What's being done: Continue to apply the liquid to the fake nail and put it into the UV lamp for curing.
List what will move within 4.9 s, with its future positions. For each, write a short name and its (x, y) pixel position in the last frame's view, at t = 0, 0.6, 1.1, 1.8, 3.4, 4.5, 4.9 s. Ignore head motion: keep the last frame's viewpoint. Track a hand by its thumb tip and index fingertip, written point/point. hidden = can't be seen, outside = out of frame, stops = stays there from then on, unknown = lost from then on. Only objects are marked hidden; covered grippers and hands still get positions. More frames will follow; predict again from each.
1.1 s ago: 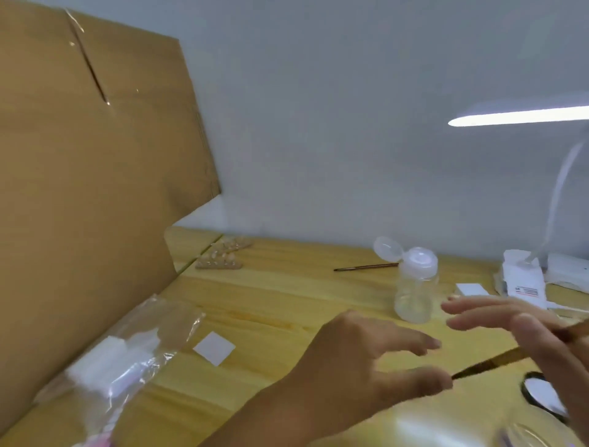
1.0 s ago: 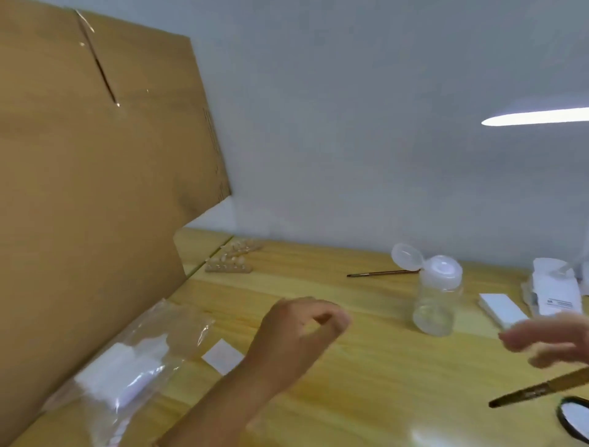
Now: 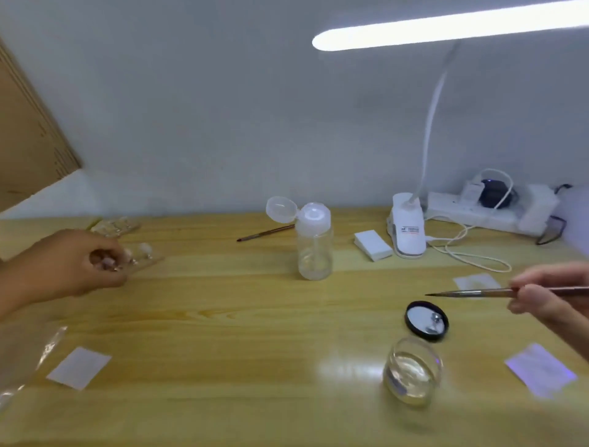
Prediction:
brown-handled nail brush: hidden outside (545, 362) (498, 367) (567, 391) hidden hidden
fake nail on metal peg: hidden hidden outside outside outside (376, 435) (376, 436)

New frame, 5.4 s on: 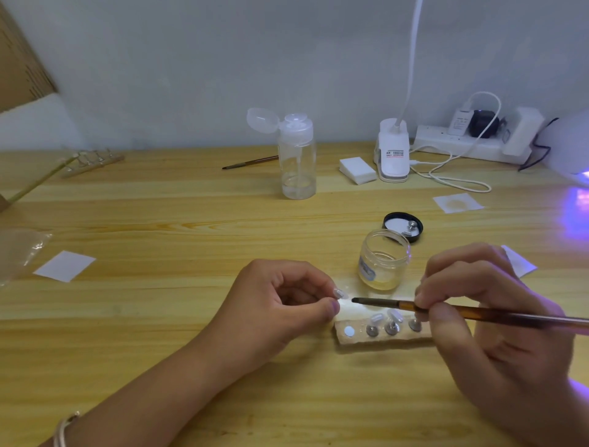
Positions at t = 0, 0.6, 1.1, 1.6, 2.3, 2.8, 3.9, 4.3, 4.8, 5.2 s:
brown-handled nail brush: hidden (480, 315) (481, 313) (475, 307) (479, 303) (476, 305) (447, 228) (500, 222) (544, 220) (492, 294)
fake nail on metal peg: (340, 294) (339, 294) (339, 293) (338, 295) (338, 296) (340, 297) (350, 300) stops
left hand: (342, 308)/(345, 303) (343, 308)/(344, 304) (341, 308)/(343, 304) (341, 306)/(343, 299) (338, 306)/(340, 303) (341, 308)/(343, 304) (349, 319)/(349, 312) (349, 318)/(349, 311) stops

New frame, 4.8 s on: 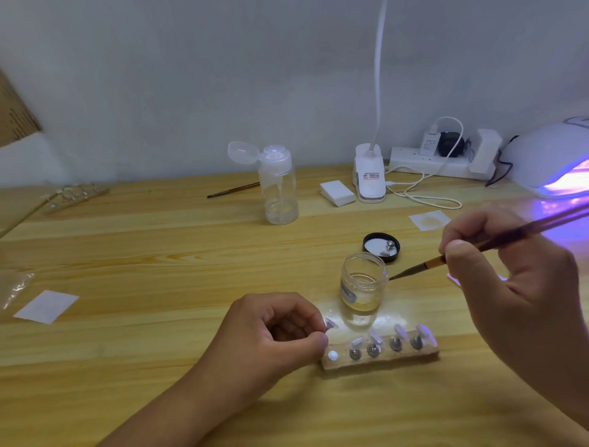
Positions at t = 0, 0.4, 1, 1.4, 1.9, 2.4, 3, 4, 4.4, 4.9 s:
brown-handled nail brush: (492, 243) (454, 314) (457, 319) (458, 319) (436, 314) (454, 317) (460, 288) (411, 258) (425, 253) (467, 257)
fake nail on metal peg: (330, 324) (329, 321) (329, 321) (329, 321) (323, 320) (322, 323) (333, 343) (331, 350) stops
left hand: (329, 342)/(330, 337) (327, 339)/(327, 334) (327, 340)/(328, 334) (328, 340)/(329, 333) (327, 335)/(328, 329) (326, 331)/(327, 329) (339, 354)/(337, 346) (366, 359)/(363, 336) (372, 355)/(366, 330) (358, 360)/(359, 353)
right hand: (454, 240)/(444, 252) (406, 302)/(396, 307) (407, 307)/(399, 317) (410, 309)/(402, 317) (395, 306)/(386, 314) (406, 308)/(399, 321) (428, 278)/(413, 289) (383, 259)/(383, 268) (398, 253)/(393, 261) (428, 253)/(422, 264)

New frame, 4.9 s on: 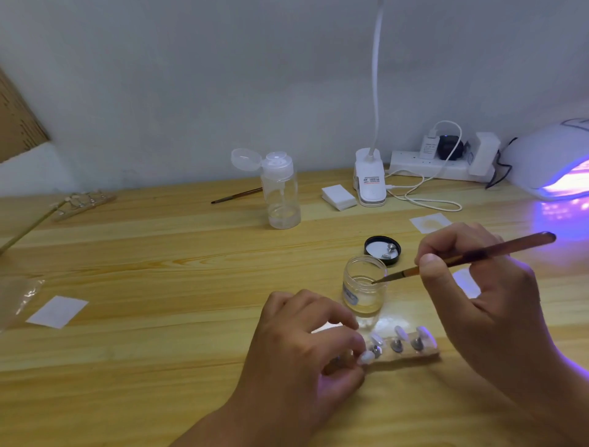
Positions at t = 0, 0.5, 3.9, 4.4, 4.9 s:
brown-handled nail brush: (464, 259) (485, 258) hidden (458, 331) (449, 316)
fake nail on metal peg: (364, 359) (343, 329) (336, 309) (334, 307) (332, 303)
left hand: (360, 360)/(362, 354) (355, 330)/(349, 315) (337, 322)/(339, 321) (337, 318)/(338, 316) (337, 314)/(338, 309)
right hand: (426, 255)/(420, 267) (446, 250)/(437, 262) unknown

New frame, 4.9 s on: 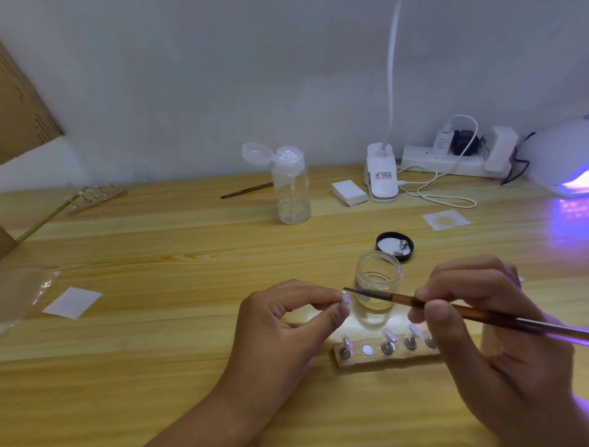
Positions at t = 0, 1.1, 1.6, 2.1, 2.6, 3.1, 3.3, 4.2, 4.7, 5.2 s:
brown-handled nail brush: (469, 313) (471, 325) (466, 321) (466, 322) (470, 316) (466, 315) (476, 322) (464, 316) (473, 319) (464, 311)
left hand: (350, 309)/(352, 305) (353, 304)/(354, 295) (353, 305)/(355, 288) (352, 304)/(355, 288) (354, 305)/(354, 298) (345, 307)/(348, 307) (347, 313)/(349, 307) (343, 311)/(346, 306) (347, 307)/(345, 303) (348, 305)/(349, 298)
right hand: (435, 293)/(422, 299) (436, 297)/(418, 311) (431, 297)/(415, 309) (427, 299)/(412, 307) (435, 294)/(416, 304) (428, 292)/(407, 298) (431, 300)/(420, 313) (421, 294)/(409, 305) (437, 295)/(417, 308) (429, 290)/(409, 294)

